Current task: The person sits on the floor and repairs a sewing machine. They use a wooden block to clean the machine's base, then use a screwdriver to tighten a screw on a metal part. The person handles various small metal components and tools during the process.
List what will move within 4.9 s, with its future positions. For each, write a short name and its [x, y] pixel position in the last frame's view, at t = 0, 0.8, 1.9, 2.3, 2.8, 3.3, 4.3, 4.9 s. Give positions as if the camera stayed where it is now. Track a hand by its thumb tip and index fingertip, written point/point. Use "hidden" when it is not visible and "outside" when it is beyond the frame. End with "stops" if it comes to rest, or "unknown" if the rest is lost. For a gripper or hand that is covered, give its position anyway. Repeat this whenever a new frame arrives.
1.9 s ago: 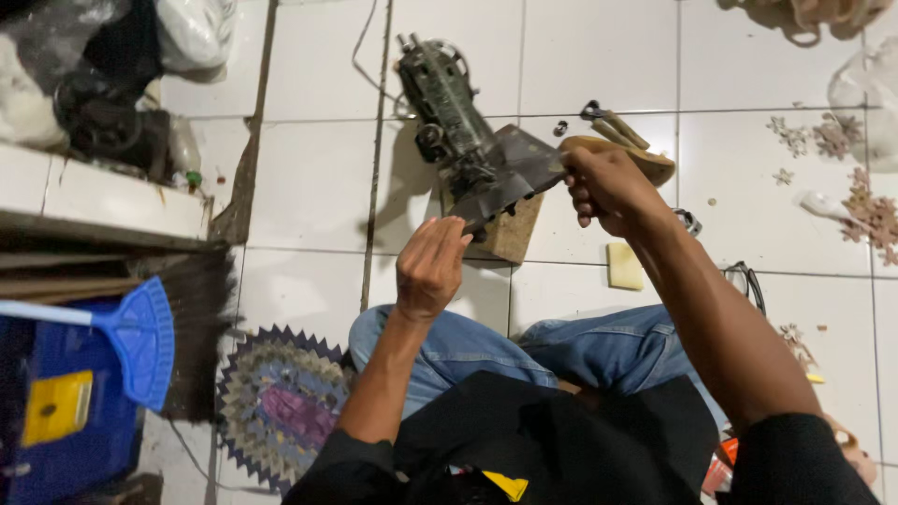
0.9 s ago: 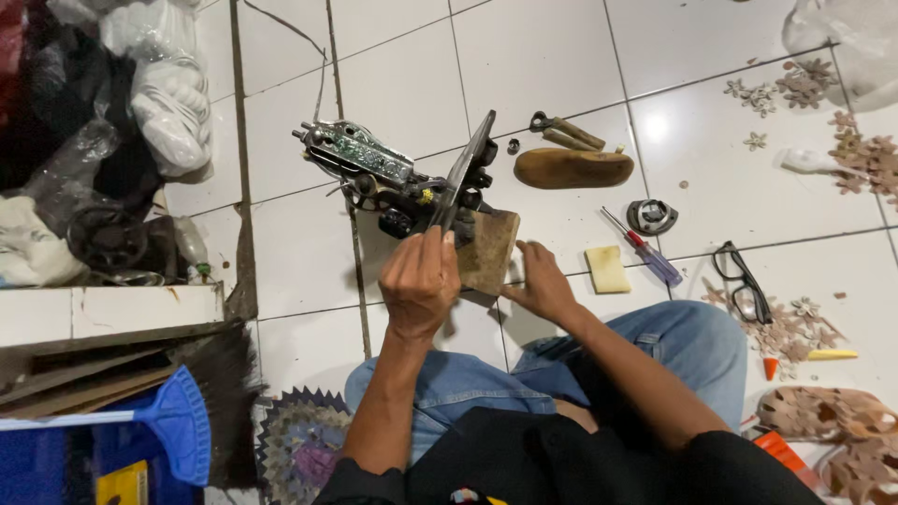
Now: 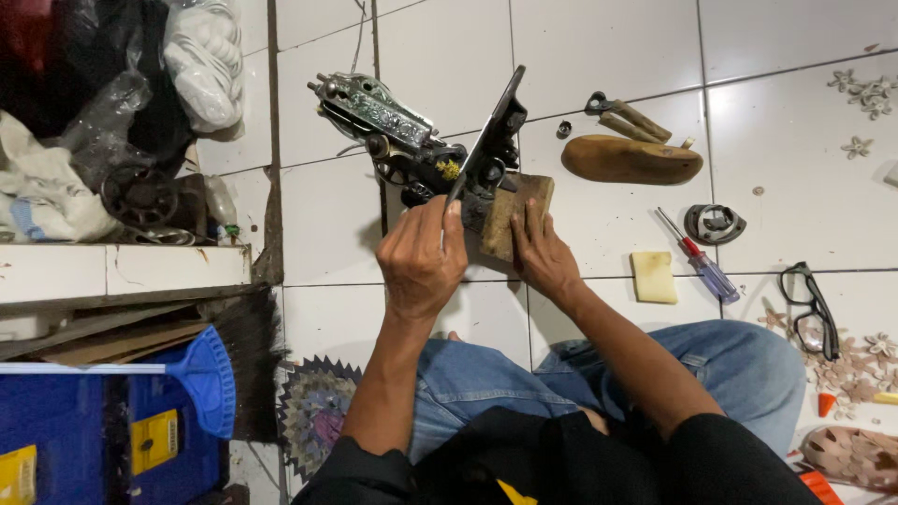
black sewing machine: [428, 151] [424, 147] [436, 174] [437, 169] [433, 158] [424, 150] [408, 134] [413, 133]
rectangular wooden block: [514, 217] [530, 184] [538, 190] [538, 189] [531, 189] [527, 240] [533, 258] [533, 258]
wooden shoe last: [631, 160] [631, 160] [631, 160] [631, 160] [631, 160] [631, 160] [499, 184] [543, 178]
left hand: [450, 205]/[445, 202] [454, 194]/[448, 195] [490, 249]/[473, 236] [488, 248]/[469, 231] [471, 222]/[463, 212] [450, 212]/[444, 202] [439, 195]/[430, 187] [440, 193]/[432, 185]
right hand: [518, 252]/[517, 209] [518, 217]/[524, 179] [522, 249]/[524, 207] [524, 249]/[527, 208] [522, 249]/[516, 193] [543, 298]/[530, 243] [511, 177]/[510, 167] [584, 186]/[588, 181]

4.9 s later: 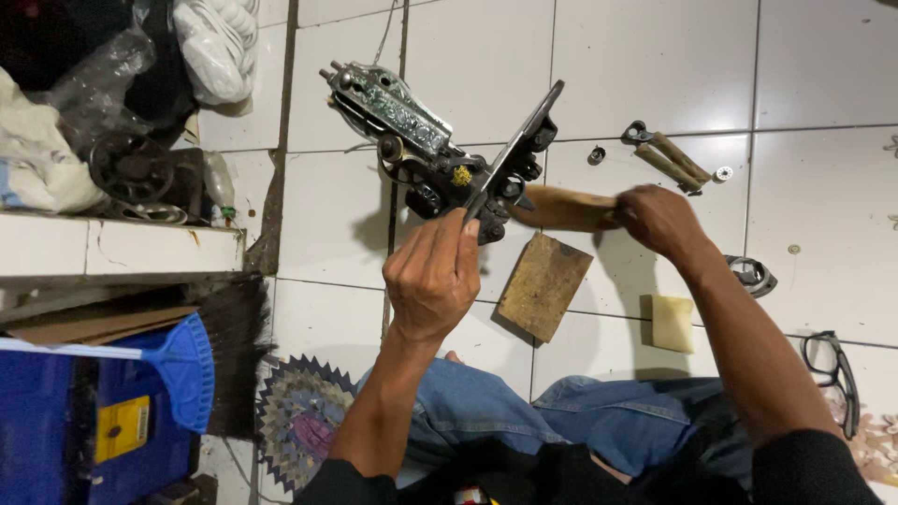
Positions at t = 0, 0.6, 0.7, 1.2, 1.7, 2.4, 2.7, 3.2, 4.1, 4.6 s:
black sewing machine: [446, 154] [447, 152] [445, 153] [450, 157] [454, 157] [445, 164] [446, 174] [439, 182] [433, 174] [419, 145]
wooden shoe last: [568, 209] [561, 161] [558, 166] [566, 169] [529, 221] [528, 203] [514, 218] [503, 241] [503, 241] [486, 234]
left hand: [468, 223]/[459, 213] [475, 222]/[465, 211] [473, 220]/[464, 212] [482, 225]/[471, 214] [478, 236]/[467, 220] [454, 255]/[444, 236] [450, 260]/[442, 246] [442, 258]/[436, 237] [435, 253]/[426, 238] [411, 214]/[402, 205]
right hand: [604, 216]/[607, 212] [555, 197]/[546, 149] [551, 191]/[537, 163] [549, 205]/[579, 193] [565, 204]/[549, 199] [530, 198]/[547, 179] [539, 214]/[549, 186] [610, 260]/[632, 234] [564, 326]/[542, 258] [515, 222]/[520, 202]

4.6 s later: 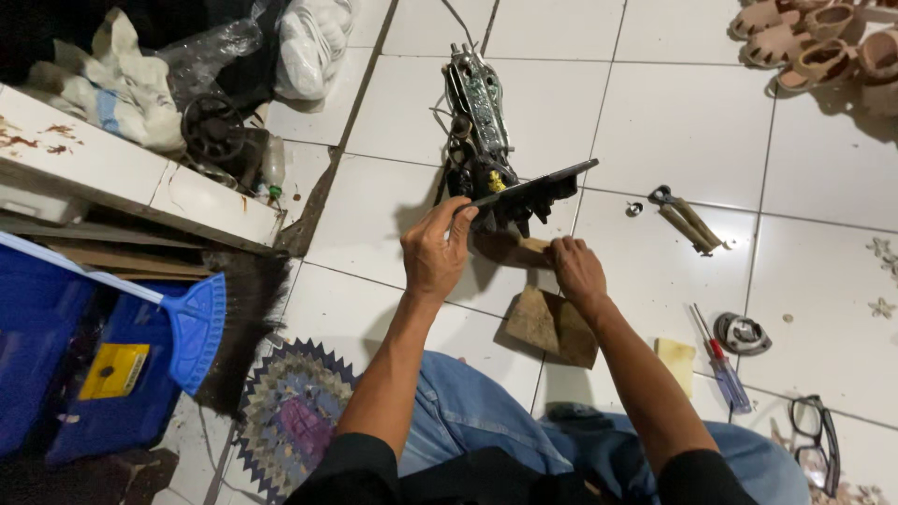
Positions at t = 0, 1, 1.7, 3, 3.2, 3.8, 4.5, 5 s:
black sewing machine: [494, 154] [489, 162] [490, 179] [486, 196] [483, 187] [488, 181] [486, 170] [471, 168]
rectangular wooden block: [551, 327] [524, 261] [541, 253] [528, 260] [528, 260] [528, 260] [528, 260] [521, 253]
wooden shoe last: [519, 251] [623, 268] [623, 268] [623, 268] [623, 268] [623, 268] [613, 264] [616, 268]
left hand: [473, 209]/[463, 202] [480, 216]/[470, 211] [509, 239]/[498, 233] [505, 224]/[495, 229] [514, 209]/[501, 218] [527, 232]/[514, 234] [496, 211]/[488, 213] [479, 220]/[471, 216]
right hand: [540, 253]/[547, 237] [492, 290]/[540, 248] [500, 296]/[525, 245] unknown

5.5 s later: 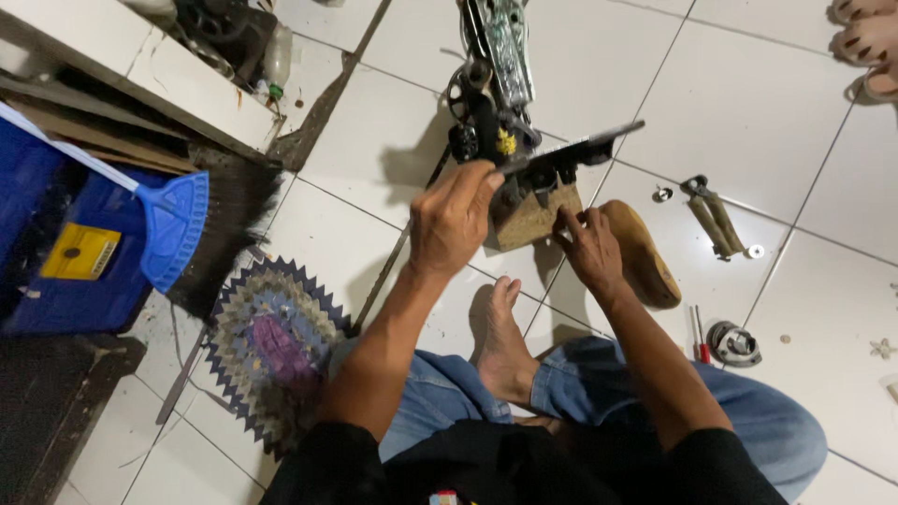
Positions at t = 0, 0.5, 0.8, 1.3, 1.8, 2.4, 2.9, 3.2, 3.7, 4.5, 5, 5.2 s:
black sewing machine: [516, 115] [516, 109] [516, 105] [516, 99] [508, 104] [507, 116] [499, 124] [506, 109] [511, 91] [500, 93] stops
rectangular wooden block: [536, 213] [534, 217] [533, 214] [530, 212] [530, 202] [532, 203] [524, 213] [529, 202] [526, 204] [512, 201] [522, 264] [520, 264]
left hand: [494, 175]/[486, 167] [493, 170]/[486, 161] [496, 155]/[488, 149] [498, 149]/[490, 143] [483, 169]/[475, 160] [481, 184]/[469, 162] [481, 198]/[472, 182] [491, 173]/[480, 162] [498, 139]/[488, 134] [487, 139]/[476, 134] [496, 136]/[485, 132] [496, 135]/[490, 130]
right hand: [553, 236]/[556, 210] [552, 236]/[553, 206] [554, 233]/[551, 211] [550, 231]/[550, 204] [556, 212]/[547, 204] [562, 226]/[565, 190] [547, 233]/[547, 187] [534, 239]/[552, 200] [537, 243]/[537, 211] [531, 244]/[553, 179] [546, 304]/[575, 260] [623, 274]/[660, 256]

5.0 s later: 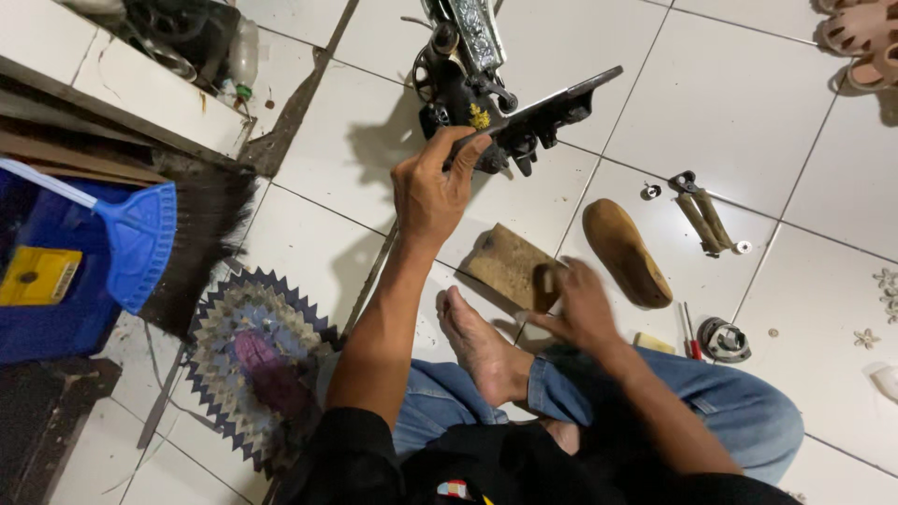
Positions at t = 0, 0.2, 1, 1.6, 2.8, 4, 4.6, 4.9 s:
black sewing machine: [491, 87] [491, 86] [488, 90] [489, 91] [486, 86] [481, 87] [475, 102] [474, 102]
wooden shoe last: [626, 252] [619, 247] [508, 208] [494, 203] [525, 178] [501, 182] [516, 180] [515, 183]
left hand: [483, 139]/[471, 133] [483, 138]/[475, 131] [494, 143]/[480, 134] [490, 145]/[477, 134] [479, 135]/[466, 128] [470, 148]/[457, 136] [465, 180]/[452, 158] [464, 181]/[442, 152]
right hand: [537, 303]/[565, 257] [613, 268]/[649, 248] [508, 216]/[499, 202] [469, 218]/[470, 183] [490, 216]/[502, 176] [522, 171]/[526, 165] [519, 178]/[529, 161] [517, 184]/[533, 154]

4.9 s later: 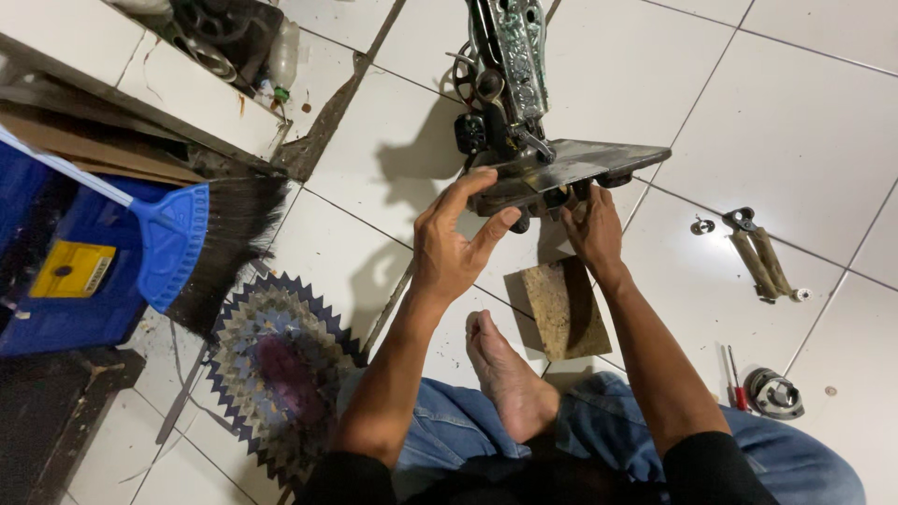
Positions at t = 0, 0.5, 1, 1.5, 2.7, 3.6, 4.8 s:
wooden shoe last: [558, 206] [529, 198] stops
black-framed eyeglasses: hidden hidden hidden outside outside [844, 374] [803, 349]
left hand: [514, 212]/[491, 179] [460, 229]/[445, 184] [456, 309]/[447, 283] [539, 355]/[537, 309] [618, 374]/[633, 341] [568, 328]/[577, 294] [489, 196]/[470, 144]
right hand: [559, 206]/[579, 176] [604, 262]/[625, 233] outside [865, 437]/[884, 416] [844, 433]/[872, 410] [863, 344]/outside [708, 273]/[716, 238]

